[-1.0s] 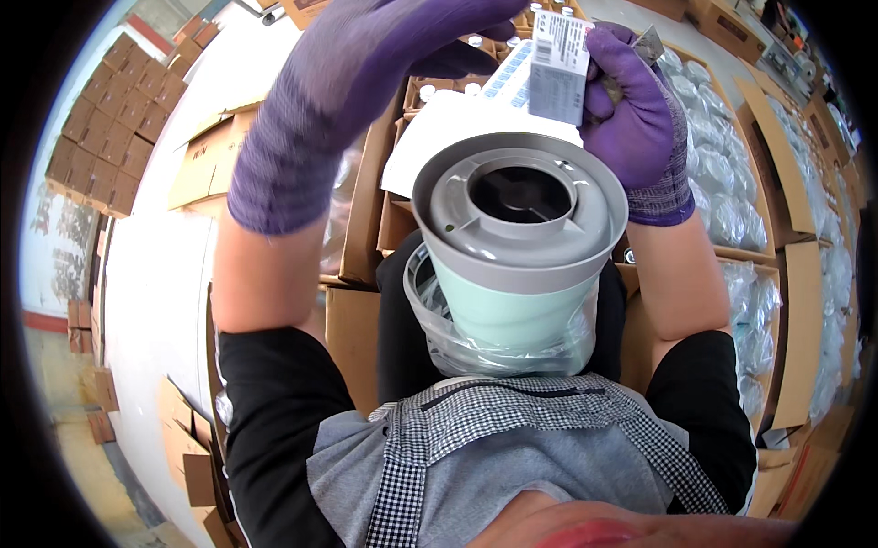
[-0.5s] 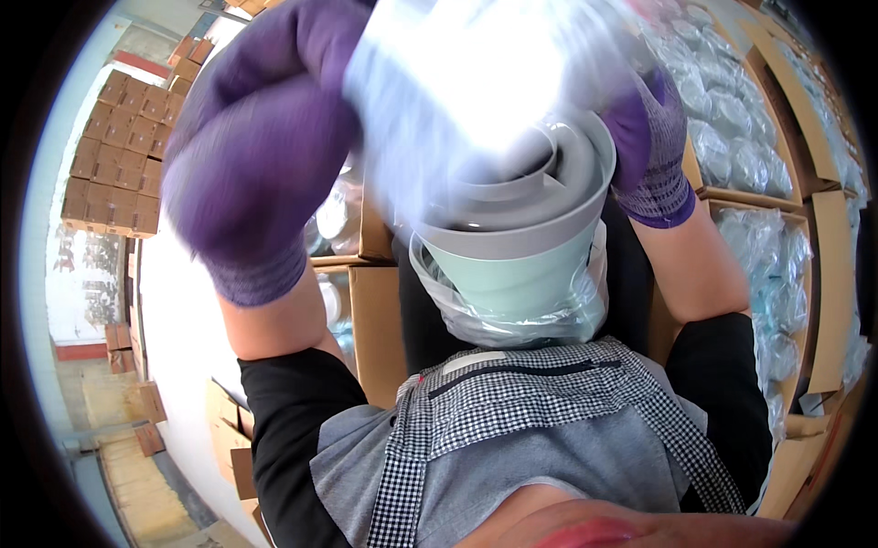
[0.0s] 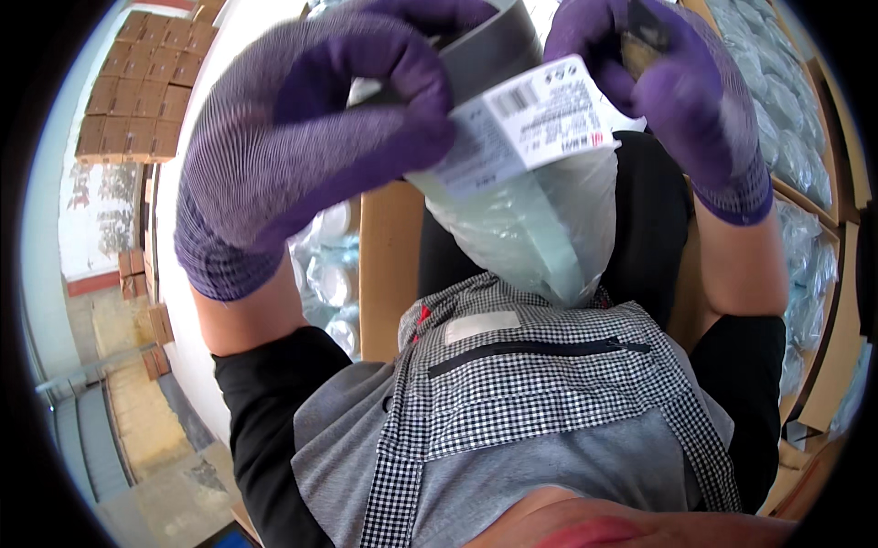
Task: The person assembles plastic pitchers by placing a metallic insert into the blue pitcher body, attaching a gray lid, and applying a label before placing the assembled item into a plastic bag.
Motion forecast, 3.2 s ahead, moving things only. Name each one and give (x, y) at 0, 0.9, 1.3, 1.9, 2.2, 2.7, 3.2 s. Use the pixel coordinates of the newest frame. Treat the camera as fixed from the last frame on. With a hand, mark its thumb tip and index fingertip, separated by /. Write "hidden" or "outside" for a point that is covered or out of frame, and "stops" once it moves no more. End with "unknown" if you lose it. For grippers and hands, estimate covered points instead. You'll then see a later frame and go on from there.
mint green pitcher with gray top: (508, 144) (532, 153) (533, 143) (531, 120) (520, 137) (524, 116) (512, 171)
white barcode label: (521, 126) (519, 70) (522, 64) (511, 72) (521, 75) (556, 88) (565, 249)
clear plastic bag: (532, 233) (543, 226) (542, 218) (546, 221) (529, 225) (535, 223) (557, 288)
small blade with taped handle: (641, 41) (600, 54) (595, 53) (625, 65) (586, 98) outside hidden
left hand: (434, 134)/(438, 101) (509, 60)/(478, 59) (495, 76)/(466, 48) (465, 58)/(449, 47) (428, 18)/outside (387, 97)/(469, 6) (435, 208)/(416, 161)
right hand: (555, 19)/(559, 39) (544, 44)/(568, 64) (544, 46)/(574, 53) outside/(557, 3) (553, 31)/(477, 47) outside (599, 212)/(585, 154)

